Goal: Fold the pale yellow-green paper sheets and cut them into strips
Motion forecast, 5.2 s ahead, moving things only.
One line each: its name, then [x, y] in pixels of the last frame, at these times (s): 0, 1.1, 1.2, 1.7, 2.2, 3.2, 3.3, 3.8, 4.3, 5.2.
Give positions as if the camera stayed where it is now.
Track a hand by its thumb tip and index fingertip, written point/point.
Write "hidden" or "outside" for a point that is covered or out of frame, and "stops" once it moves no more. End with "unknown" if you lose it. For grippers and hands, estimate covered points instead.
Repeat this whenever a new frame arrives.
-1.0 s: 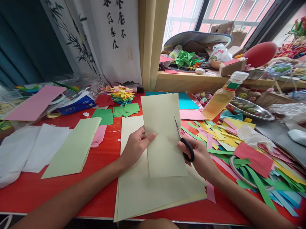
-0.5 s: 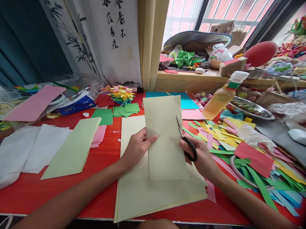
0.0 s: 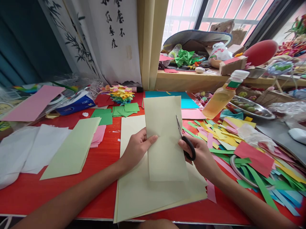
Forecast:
folded pale yellow-green paper sheet: [165, 138] [168, 143] [168, 144] [169, 145] [169, 146] [171, 150] [171, 150] [172, 153] [173, 154] [133, 121]
black-handled scissors: [185, 141] [187, 138] [186, 138] [186, 137] [186, 137] [188, 135] [188, 135] [191, 134] [190, 133] [163, 154]
left hand: [158, 136]/[160, 132] [161, 139]/[162, 137] [162, 139]/[162, 136] [162, 140]/[163, 137] [163, 141]/[164, 138] [164, 143]/[165, 141] [164, 143]/[165, 141] [166, 146]/[167, 143] [166, 147]/[168, 145] [129, 119]/[131, 116]
right hand: [179, 141]/[186, 151] [181, 139]/[186, 149] [181, 139]/[185, 148] [180, 139]/[183, 146] [181, 139]/[182, 146] [182, 137]/[183, 144] [182, 137]/[184, 144] [184, 134]/[190, 144] [184, 134]/[187, 142] [171, 159]/[163, 144]

